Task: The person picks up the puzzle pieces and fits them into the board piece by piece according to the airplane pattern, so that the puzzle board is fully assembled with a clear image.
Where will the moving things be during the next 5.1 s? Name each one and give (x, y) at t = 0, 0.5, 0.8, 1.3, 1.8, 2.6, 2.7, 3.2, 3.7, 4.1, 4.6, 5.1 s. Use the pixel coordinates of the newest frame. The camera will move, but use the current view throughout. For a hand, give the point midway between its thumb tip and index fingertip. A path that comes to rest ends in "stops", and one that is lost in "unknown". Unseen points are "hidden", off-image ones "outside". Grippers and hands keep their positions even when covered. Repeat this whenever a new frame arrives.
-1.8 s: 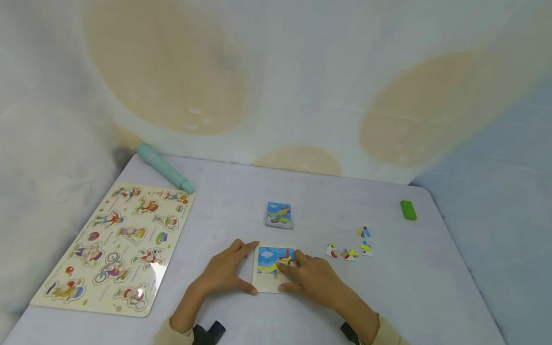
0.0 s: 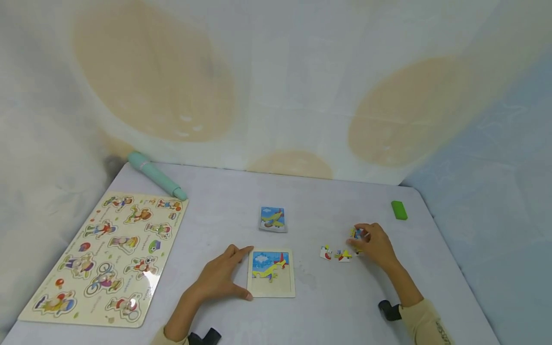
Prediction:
blue puzzle piece with yellow tab: (358, 234) (358, 234) (357, 233) (357, 236) (350, 243) (352, 244) (352, 244) (325, 253) (297, 265) (287, 268) stops
right hand: (353, 234) (357, 234) (356, 234) (357, 237) (361, 235) (355, 249) (356, 248) (329, 257) (301, 268) (289, 273) (286, 273) (281, 287)

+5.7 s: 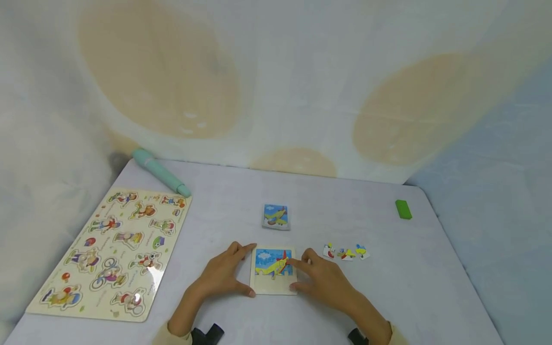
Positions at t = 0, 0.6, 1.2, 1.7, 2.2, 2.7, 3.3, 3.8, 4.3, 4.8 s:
white puzzle piece with red airplane nose: (329, 251) (329, 251) (330, 250) (330, 250) (331, 250) (330, 252) (321, 257) (301, 267) (284, 278) (267, 283)
right hand: (290, 275) (321, 254) (330, 250) (329, 251) (330, 251) (331, 254) (321, 259) (302, 267) (285, 278) (268, 281)

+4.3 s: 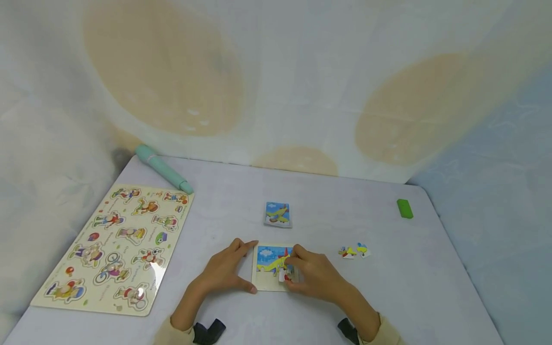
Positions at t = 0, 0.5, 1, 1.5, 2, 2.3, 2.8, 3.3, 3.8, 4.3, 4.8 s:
white puzzle piece with red airplane nose: (285, 275) (268, 280) (264, 278) stops
yellow and red puzzle piece: (348, 253) (348, 253) (348, 253) (348, 253) (348, 253) (348, 253) (348, 252) (348, 252) (348, 252) (339, 256) (303, 268)
right hand: (286, 275) (270, 278) (263, 280) (262, 294) (265, 290) (282, 280) (323, 260) (347, 254) (349, 255) (340, 258) (302, 271)

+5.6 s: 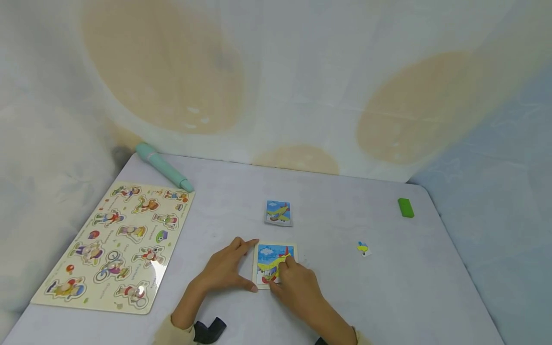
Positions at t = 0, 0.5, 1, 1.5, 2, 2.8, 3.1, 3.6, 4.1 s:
right hand: (276, 277) (274, 292) (271, 297) (292, 272) (339, 254) (365, 252) stops

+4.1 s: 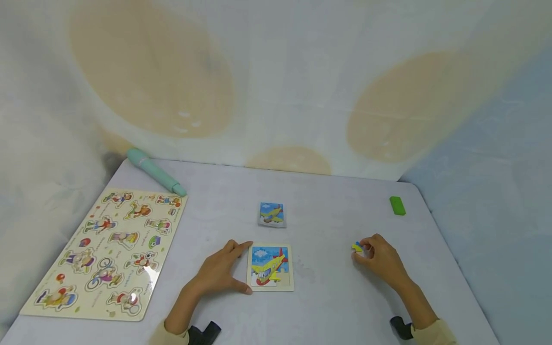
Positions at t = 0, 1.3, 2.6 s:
blue and white puzzle piece with yellow wing: (358, 248) (321, 261) (289, 277)
right hand: (358, 252) (324, 262) (291, 278)

